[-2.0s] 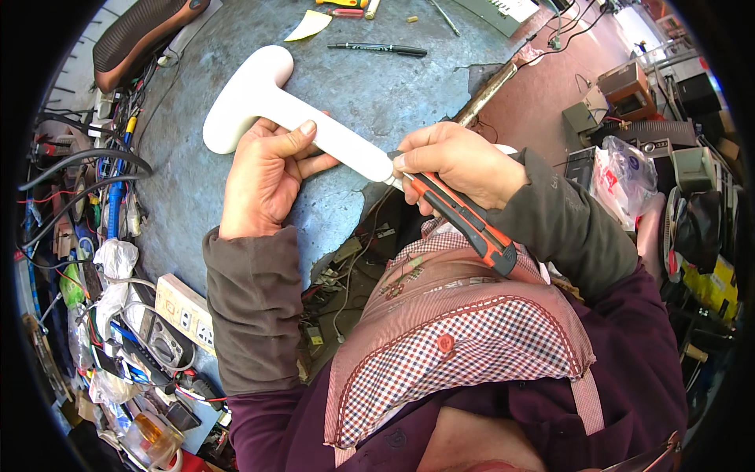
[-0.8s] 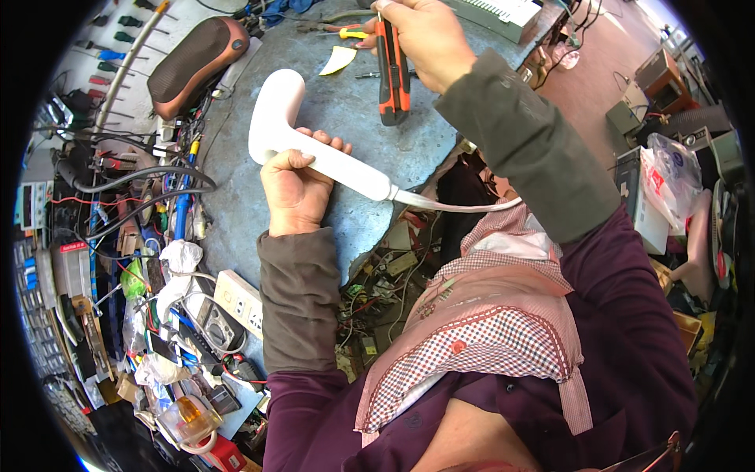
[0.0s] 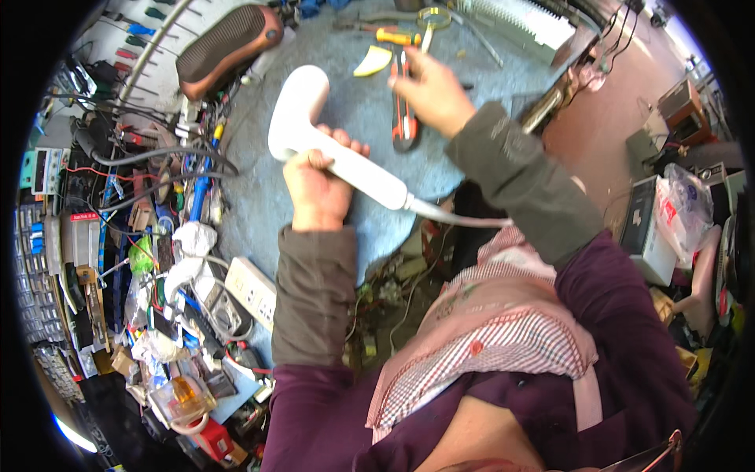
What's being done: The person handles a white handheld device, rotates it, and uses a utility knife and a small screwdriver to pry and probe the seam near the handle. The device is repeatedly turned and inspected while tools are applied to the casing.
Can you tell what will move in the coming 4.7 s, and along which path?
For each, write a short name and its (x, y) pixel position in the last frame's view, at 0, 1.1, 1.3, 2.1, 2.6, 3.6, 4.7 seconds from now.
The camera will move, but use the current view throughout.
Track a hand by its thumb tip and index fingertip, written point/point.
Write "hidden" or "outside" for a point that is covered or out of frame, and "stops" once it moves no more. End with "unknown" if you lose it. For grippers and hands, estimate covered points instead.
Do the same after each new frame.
orange and black utility knife: (403, 104) (387, 114) stops
left hand: (322, 162)/(325, 134) (340, 120)/(343, 119) (345, 121)/(344, 118) (355, 124)/(348, 124) (356, 123)/(351, 125) (363, 127)/(351, 123) (362, 130)/(343, 117)
right hand: (387, 81)/(393, 56) (410, 50)/(410, 41) (428, 108)/(423, 99) (442, 171)/(429, 163) (438, 176)/(431, 171) (430, 160)/(424, 159) (429, 166)/(424, 164)

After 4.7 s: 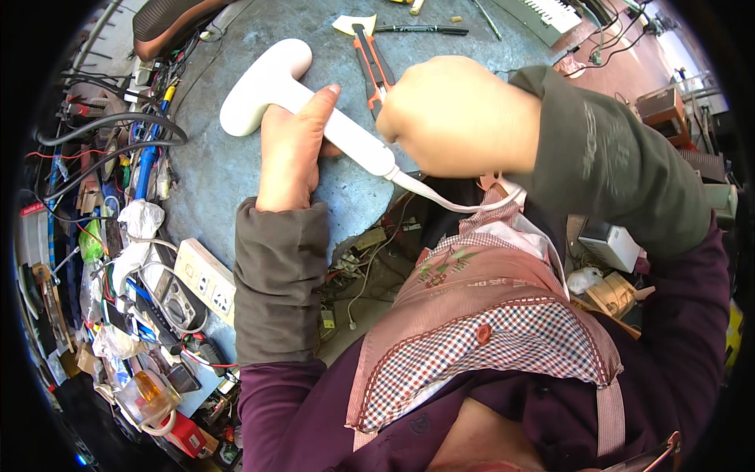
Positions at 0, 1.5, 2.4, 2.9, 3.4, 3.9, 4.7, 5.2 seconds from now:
white handheld garment steamer: (297, 103) (263, 92) (263, 101) (269, 98) (279, 96) (280, 95) (279, 95) (274, 99)
small red-handled screwdriver: hidden (332, 157) (375, 144) (375, 152) (361, 152) (359, 148) (351, 154) (347, 149)
left hand: (336, 87)/(313, 73) (257, 106)/(285, 86) (275, 108)/(283, 81) (284, 103)/(286, 85) (300, 99)/(299, 86) (302, 99)/(301, 87) (303, 98)/(298, 93) (300, 99)/(297, 97)
right hand: (414, 135)/(408, 132) (322, 217)/(352, 201) (376, 166)/(400, 162) (384, 161)/(375, 147) (384, 154)/(373, 148) (373, 140)/(363, 140) (385, 174)/(380, 164) (381, 170)/(358, 145)

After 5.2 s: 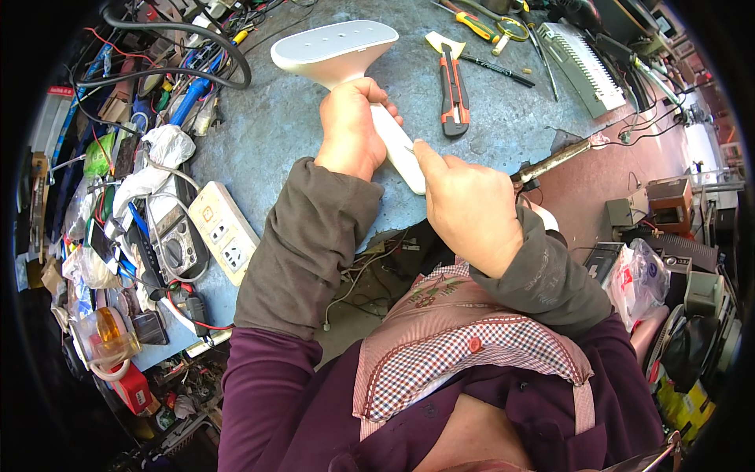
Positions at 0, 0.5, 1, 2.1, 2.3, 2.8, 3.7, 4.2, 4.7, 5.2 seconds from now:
small red-handled screwdriver: (412, 150) (415, 149) (422, 151) (421, 151) (421, 150) (422, 155) (423, 154) (423, 153) (438, 136) (463, 109)
left hand: (379, 90)/(374, 87) (380, 90)/(373, 86) (381, 90)/(373, 85) (376, 92)/(366, 82) (373, 91)/(364, 83) (371, 84)/(366, 79) (370, 87)/(367, 78) (370, 88)/(366, 82) (374, 84)/(383, 74) (376, 84)/(381, 72)
right hand: (436, 178)/(422, 149) (429, 169)/(421, 148) (428, 162)/(420, 144) (427, 162)/(408, 152) (426, 161)/(406, 155) (428, 166)/(417, 152) (428, 178)/(418, 146) (427, 164)/(419, 140) (453, 156)/(441, 137) (464, 121)/(462, 105)

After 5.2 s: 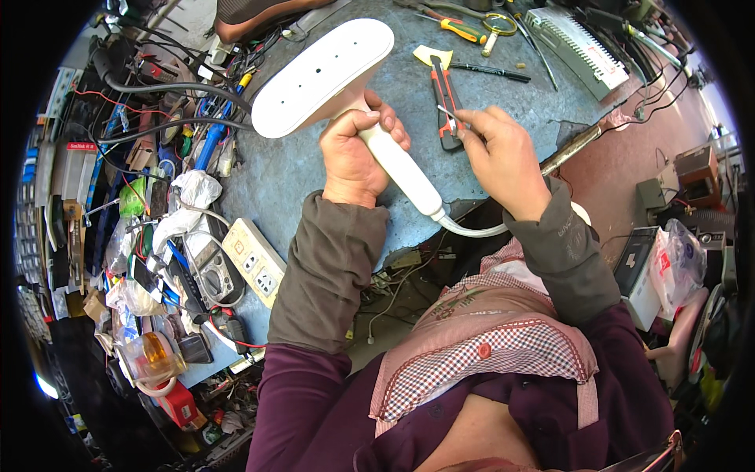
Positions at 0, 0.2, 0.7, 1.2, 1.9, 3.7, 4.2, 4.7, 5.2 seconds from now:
white handheld garment steamer: (355, 109) (356, 108) (356, 110) (356, 109) (353, 108) (357, 132) (356, 132) (355, 133) (352, 126)
small red-handled screwdriver: (458, 120) (458, 114) (482, 130) (482, 130) (482, 130) (446, 196) (441, 222) (432, 235) (439, 207)
left hand: (368, 113)/(373, 100) (372, 112)/(373, 102) (376, 111)/(378, 112) (375, 111)/(375, 103) (374, 113)/(373, 101) (376, 171)/(382, 161) unknown
right hand: (462, 131)/(459, 116) (452, 131)/(454, 111) (418, 178)/(416, 168) (436, 144)/(419, 128) (423, 172)/(413, 150) (424, 204)/(433, 193) (414, 217)/(433, 210) (411, 229)/(420, 221) (411, 212)/(430, 203)

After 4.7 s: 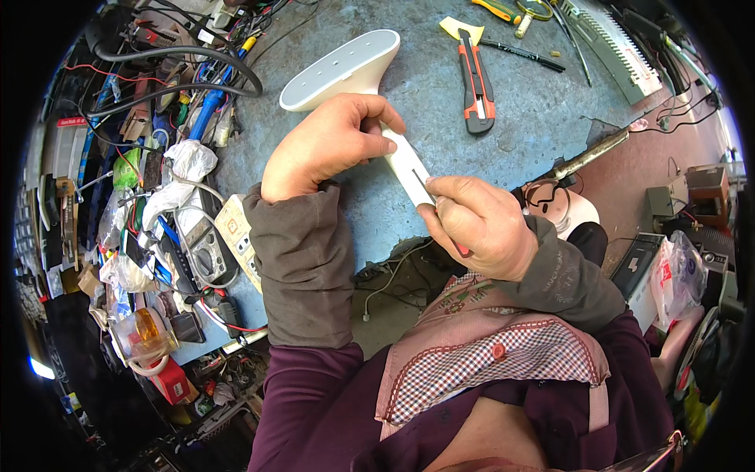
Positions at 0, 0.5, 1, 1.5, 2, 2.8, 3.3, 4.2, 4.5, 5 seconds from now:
small red-handled screwdriver: (448, 227) (459, 197) (462, 193) (468, 189) (465, 189) (471, 168) (483, 164) (437, 139) (433, 152) (491, 159)
left hand: (392, 150)/(398, 137) (399, 165)/(389, 144) (400, 171)/(394, 152) (389, 166)/(385, 163) (379, 156)/(372, 157) (382, 149)/(381, 142) (399, 134)/(378, 138) (399, 139)/(376, 155) (395, 139)/(379, 140) (392, 159)/(404, 138)
right hand: (426, 217)/(437, 210) (427, 199)/(450, 192) (428, 197)/(450, 186) (437, 188)/(453, 182) (434, 189)/(452, 182) (441, 168)/(449, 156) (458, 154)/(463, 139) (423, 160)/(429, 160) (431, 162)/(430, 153) (467, 156)/(475, 154)

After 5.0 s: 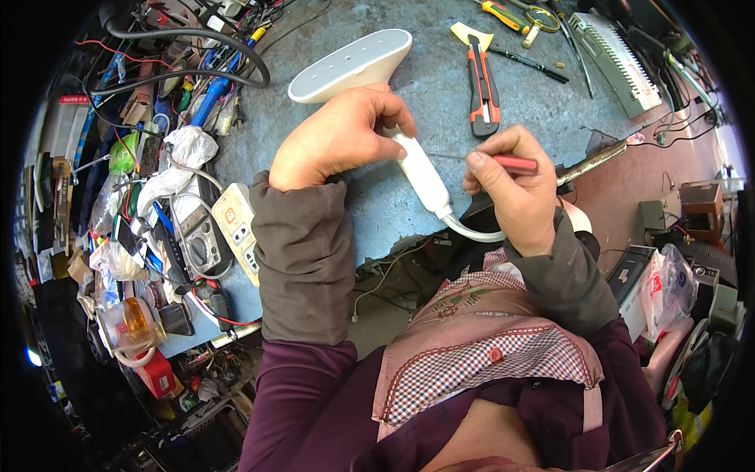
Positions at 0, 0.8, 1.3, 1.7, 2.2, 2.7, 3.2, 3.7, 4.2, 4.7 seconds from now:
small red-handled screwdriver: (495, 162) (487, 175) (486, 174) (478, 189) (469, 205) (465, 208) (456, 217) (483, 173) (477, 172) (470, 166)
left hand: (396, 157)/(409, 137) (401, 169)/(411, 140) (397, 169)/(409, 140) (402, 169)/(410, 141) (403, 170)/(411, 142) (397, 169)/(409, 141) (399, 170)/(409, 141) (407, 144)/(411, 140) (401, 135)/(410, 132) (399, 126)/(408, 125)
right hand: (472, 157)/(480, 156) (462, 170)/(471, 173) (457, 169)/(468, 175) (443, 184)/(458, 188) (436, 189)/(450, 193) (429, 199)/(457, 206) (422, 200)/(449, 206) (454, 166)/(463, 167) (449, 165)/(459, 166) (446, 160)/(454, 161)

